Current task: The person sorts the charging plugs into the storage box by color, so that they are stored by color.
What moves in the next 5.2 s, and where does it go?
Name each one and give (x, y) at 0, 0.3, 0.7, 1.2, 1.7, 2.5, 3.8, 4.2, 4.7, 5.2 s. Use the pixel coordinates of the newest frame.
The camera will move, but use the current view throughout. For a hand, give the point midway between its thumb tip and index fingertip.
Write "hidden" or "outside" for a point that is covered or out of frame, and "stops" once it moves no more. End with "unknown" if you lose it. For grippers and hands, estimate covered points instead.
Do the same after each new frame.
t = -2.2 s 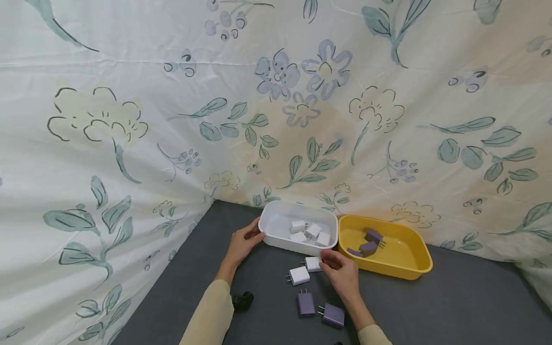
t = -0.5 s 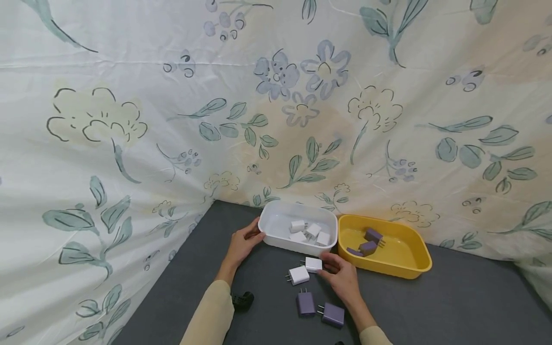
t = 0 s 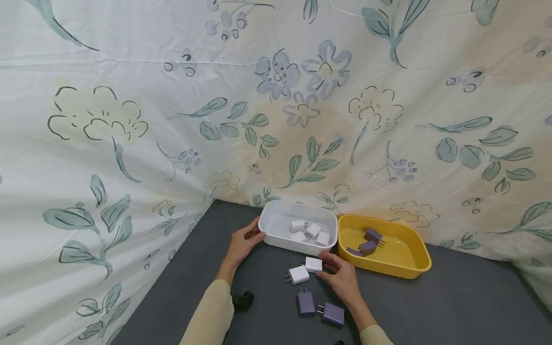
white charging plug: (314, 265) (314, 264) (314, 265) (314, 265) (314, 264) (314, 262) (315, 249) (316, 244) (319, 238) (322, 234)
right hand: (320, 266) (320, 267) (320, 267) (319, 267) (319, 266) (321, 264) (321, 252) (322, 248) (326, 240) (330, 237)

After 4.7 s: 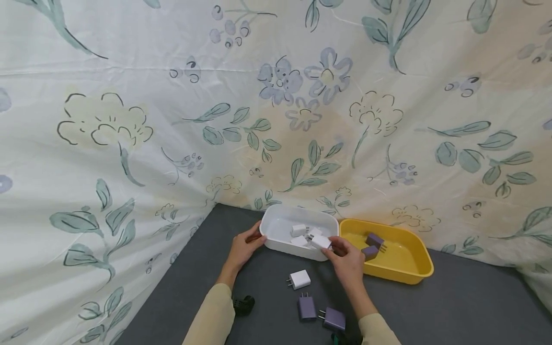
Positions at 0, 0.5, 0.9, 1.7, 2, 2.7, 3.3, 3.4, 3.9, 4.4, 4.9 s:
right hand: (328, 244) (331, 240) (328, 238) (331, 240) (332, 241) (334, 247) (336, 258) (337, 260) (338, 267) (336, 277) (338, 287)

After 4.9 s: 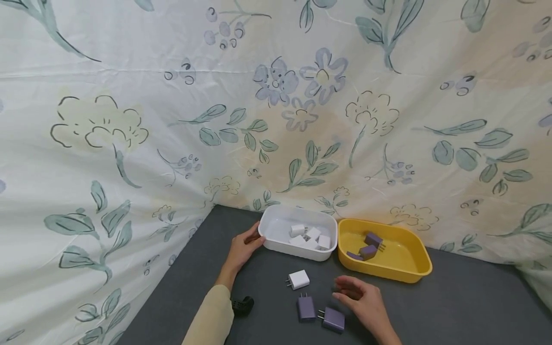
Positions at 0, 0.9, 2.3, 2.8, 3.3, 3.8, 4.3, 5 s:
purple charging plug: (334, 319) (334, 319) (333, 309) (333, 306) (332, 306) (331, 305) (332, 301) (337, 288)
right hand: (336, 287) (332, 301) (334, 305) (336, 305) (336, 304) (336, 302) (337, 298) (342, 289)

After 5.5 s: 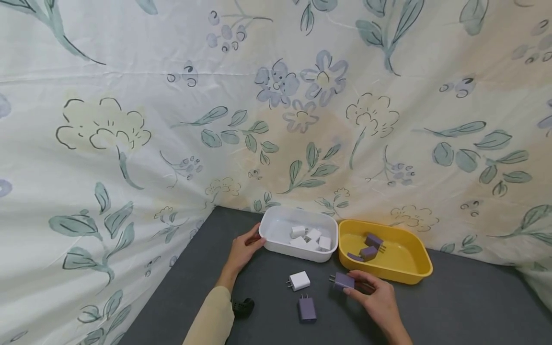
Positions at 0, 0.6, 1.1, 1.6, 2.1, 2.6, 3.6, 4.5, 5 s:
purple charging plug: (344, 282) (352, 273) (359, 266) (366, 263) (373, 260) (382, 256) (391, 256) (392, 261) (392, 261)
right hand: (349, 282) (356, 273) (364, 266) (373, 262) (379, 259) (388, 257) (399, 255) (409, 254) (409, 254)

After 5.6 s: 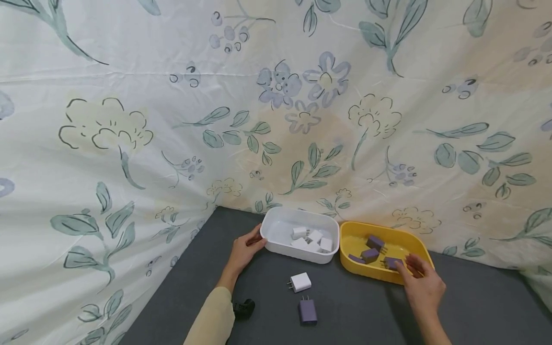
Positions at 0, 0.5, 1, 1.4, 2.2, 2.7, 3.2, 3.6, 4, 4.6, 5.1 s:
right hand: (407, 258) (401, 261) (389, 265) (381, 269) (356, 274) (336, 283) (320, 291) (312, 301) (309, 307) (308, 311) (311, 306)

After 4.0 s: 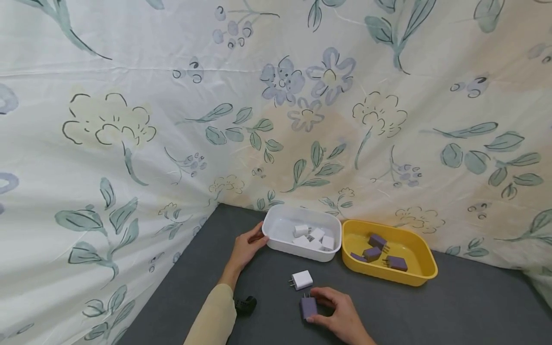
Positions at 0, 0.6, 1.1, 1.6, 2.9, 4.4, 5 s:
purple charging plug: (309, 308) (309, 308) (311, 305) (321, 290) (352, 265) (385, 251) (377, 254)
right hand: (310, 306) (309, 309) (312, 305) (323, 290) (356, 265) (389, 250) (394, 250)

